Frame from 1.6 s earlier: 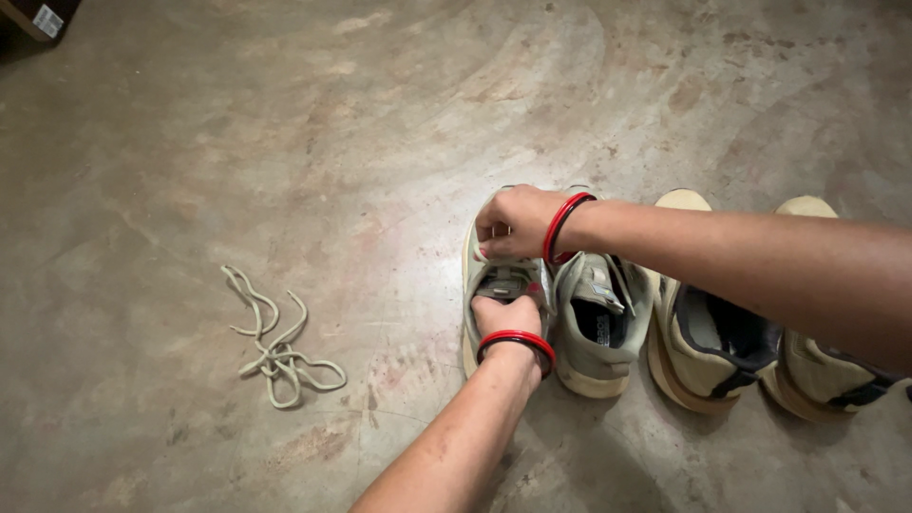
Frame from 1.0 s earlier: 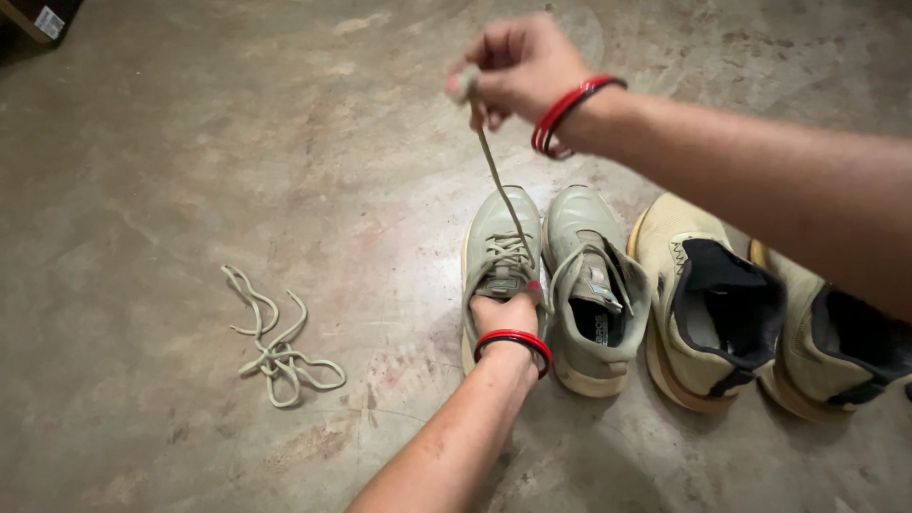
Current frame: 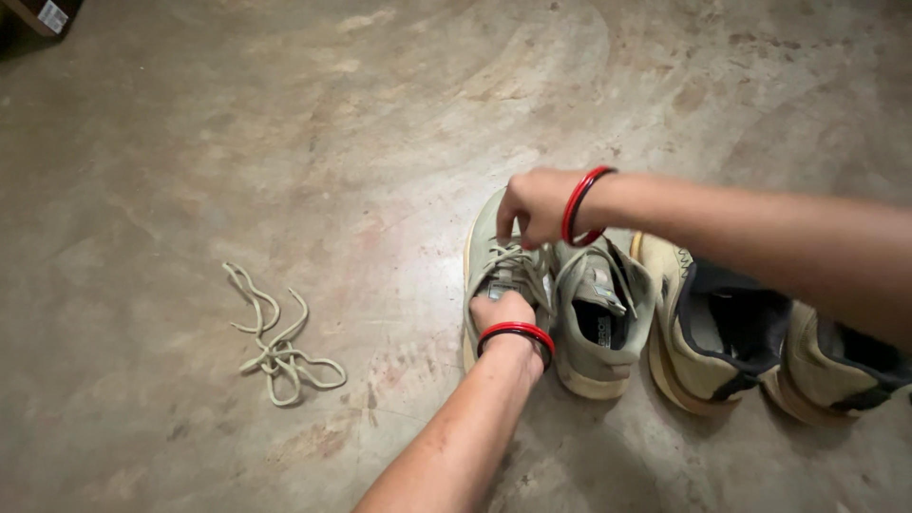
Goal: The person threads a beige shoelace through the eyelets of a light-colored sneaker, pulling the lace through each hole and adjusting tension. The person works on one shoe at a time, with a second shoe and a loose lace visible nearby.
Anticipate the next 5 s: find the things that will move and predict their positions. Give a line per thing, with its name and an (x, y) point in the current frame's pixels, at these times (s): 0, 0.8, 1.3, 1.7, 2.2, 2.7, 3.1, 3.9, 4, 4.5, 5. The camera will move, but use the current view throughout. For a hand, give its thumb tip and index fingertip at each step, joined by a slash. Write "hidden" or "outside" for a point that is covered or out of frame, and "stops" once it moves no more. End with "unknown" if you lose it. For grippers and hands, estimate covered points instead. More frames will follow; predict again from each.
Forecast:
right hand: (530, 246)/(506, 240) (522, 259)/(519, 254) (530, 256)/(522, 256) (528, 263)/(525, 245) (524, 258)/(523, 256) (530, 262)/(524, 253) (524, 264)/(510, 223) (529, 273)/(497, 280) (527, 273)/(493, 276) (511, 276)/(503, 270) (516, 267)/(515, 257)

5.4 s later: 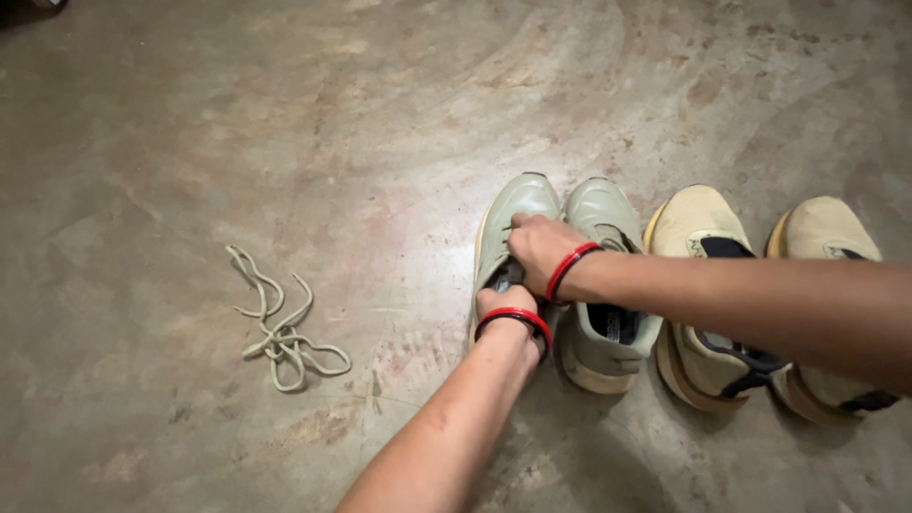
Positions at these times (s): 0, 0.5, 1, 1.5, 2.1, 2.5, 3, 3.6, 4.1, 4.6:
beige shoelace: hidden hidden hidden (513, 253) (509, 248) (497, 266) (502, 266) (500, 266) (477, 270) (505, 266)
left hand: (520, 296)/(519, 286) (526, 293)/(525, 280) (522, 300)/(519, 293) (523, 292)/(522, 287) (523, 295)/(522, 294) (525, 298)/(527, 296) (524, 299)/(525, 296) (525, 298)/(523, 295) (541, 294)/(523, 287) (543, 296)/(530, 291)
right hand: (529, 274)/(528, 258) (524, 278)/(508, 275) (522, 269)/(512, 271) (442, 125)/(443, 126) (401, 36)/(389, 56) (546, 256)/(524, 253) (530, 255)/(521, 246) (521, 264)/(519, 257) (476, 272)/(473, 258) (469, 240)/(465, 237)

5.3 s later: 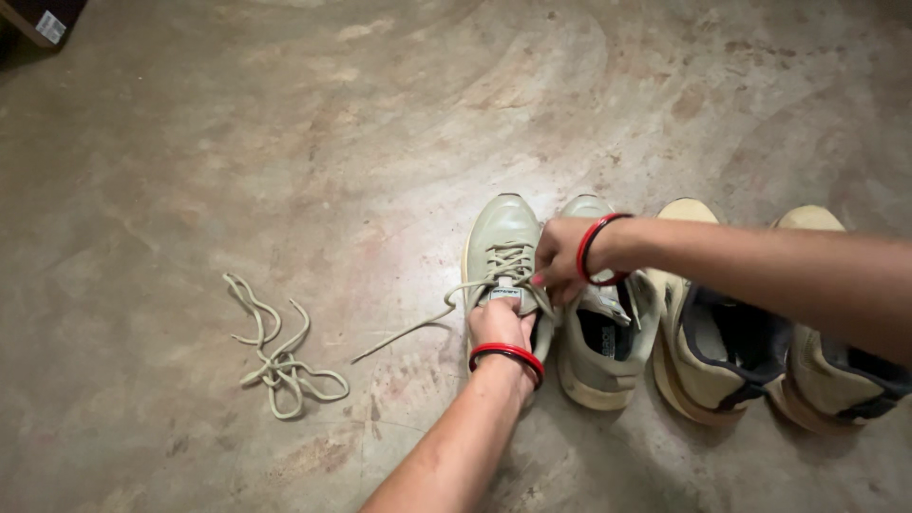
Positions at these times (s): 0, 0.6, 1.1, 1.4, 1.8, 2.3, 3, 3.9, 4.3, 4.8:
left hand: (512, 295)/(516, 287) (510, 301)/(521, 290) (469, 307)/(476, 298) (470, 289)/(474, 273) (505, 308)/(497, 300) (519, 324)/(494, 287) (513, 304)/(496, 282) (520, 303)/(500, 276) (508, 313)/(498, 278) (481, 295)/(487, 268)
right hand: (541, 282)/(547, 286) (543, 302)/(542, 278) (557, 274)/(542, 269) (547, 283)/(524, 271) (518, 283)/(509, 276) (543, 271)/(534, 272) (515, 281)/(507, 275) (507, 260)/(497, 255) (532, 135)/(527, 135) (531, 295)/(526, 279)

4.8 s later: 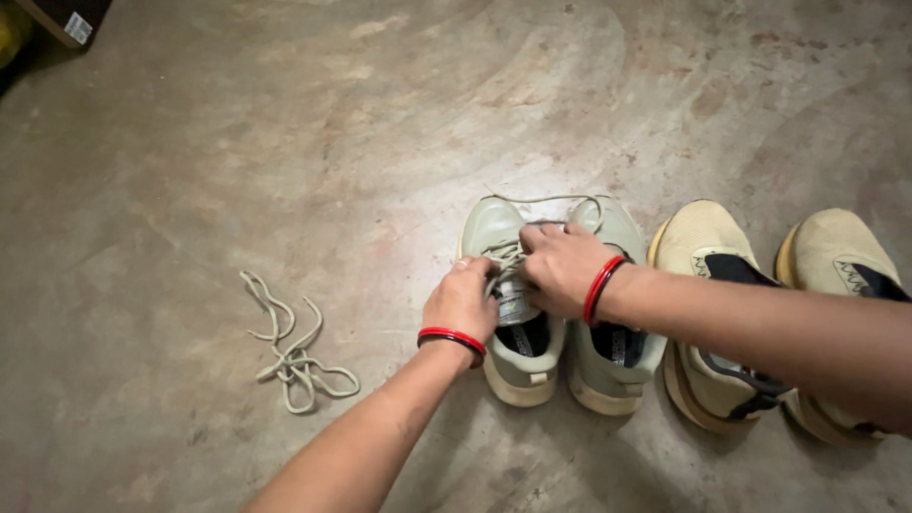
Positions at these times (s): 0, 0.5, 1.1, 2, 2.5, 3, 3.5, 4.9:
left hand: (488, 299)/(495, 270) (489, 297)/(486, 277) (489, 297)/(484, 278) (488, 296)/(484, 280) (488, 296)/(483, 286) (497, 300)/(487, 285) (521, 327)/(496, 280) (489, 309)/(494, 273)
right hand: (540, 298)/(535, 282) (576, 308)/(575, 318) (583, 340)/(574, 321) (552, 288)/(551, 271) (554, 332)/(572, 314) (571, 280)/(577, 272) (576, 305)/(570, 298) (545, 296)/(544, 277)

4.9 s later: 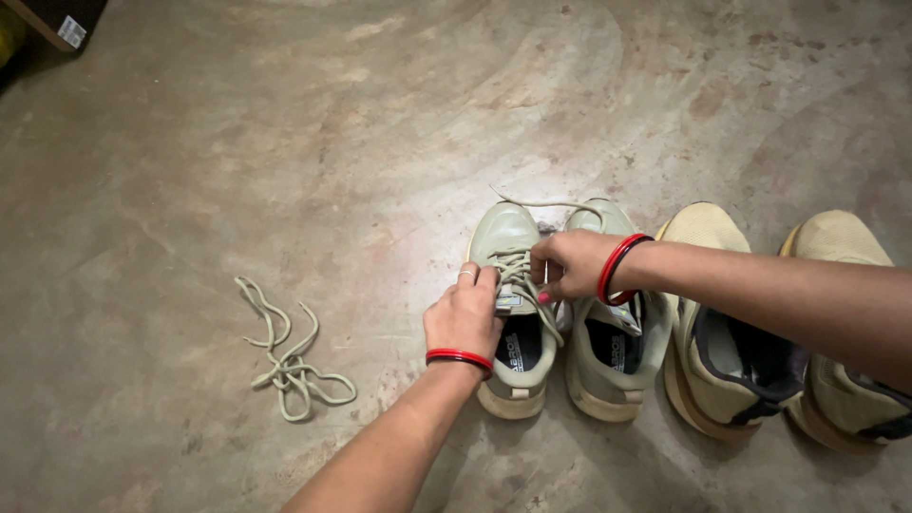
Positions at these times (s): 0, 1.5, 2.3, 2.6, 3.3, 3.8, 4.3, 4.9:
beige shoelace: (517, 274) (520, 274) (517, 274) (515, 271) (542, 271) (541, 265) (547, 276) (554, 290)
left hand: (487, 316)/(492, 280) (487, 317)/(490, 282) (490, 317)/(488, 286) (502, 326)/(485, 285) (495, 325)/(484, 287) (513, 323)/(522, 316) (525, 327)/(526, 319) (503, 316)/(504, 307)
right hand: (544, 303)/(542, 284) (568, 290)/(565, 288) (550, 340)/(576, 311) (559, 305)/(567, 300) (645, 198)/(645, 200) (586, 197)/(604, 217) (608, 313)/(624, 312) (719, 322)/(737, 303)

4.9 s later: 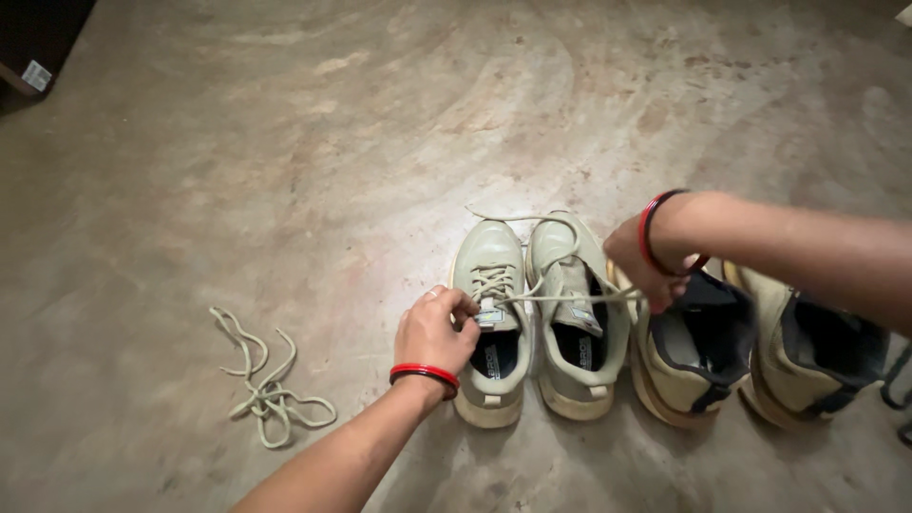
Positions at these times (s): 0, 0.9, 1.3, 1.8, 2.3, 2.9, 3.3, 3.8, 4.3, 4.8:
beige shoelace: (516, 294) (504, 284) (500, 284) (517, 290) (499, 293) (494, 288) (499, 288) (492, 281) stops
left hand: (469, 321)/(470, 314) (466, 315)/(461, 299) (464, 320)/(460, 300) (462, 320)/(457, 301) (464, 319)/(450, 298) (465, 322)/(448, 298) (467, 307)/(458, 298) (445, 259)/(442, 261) (466, 267)/(462, 267) (463, 277)/(457, 275)
right hand: (663, 311)/(677, 293) (553, 278)/(527, 269) (541, 280)/(532, 277) (481, 290)/(468, 289) (469, 295)/(449, 302) (463, 285)/(441, 283) (462, 276)/(456, 271) (472, 227)/(464, 232) (485, 153)/(484, 158) (549, 95)/(555, 78)

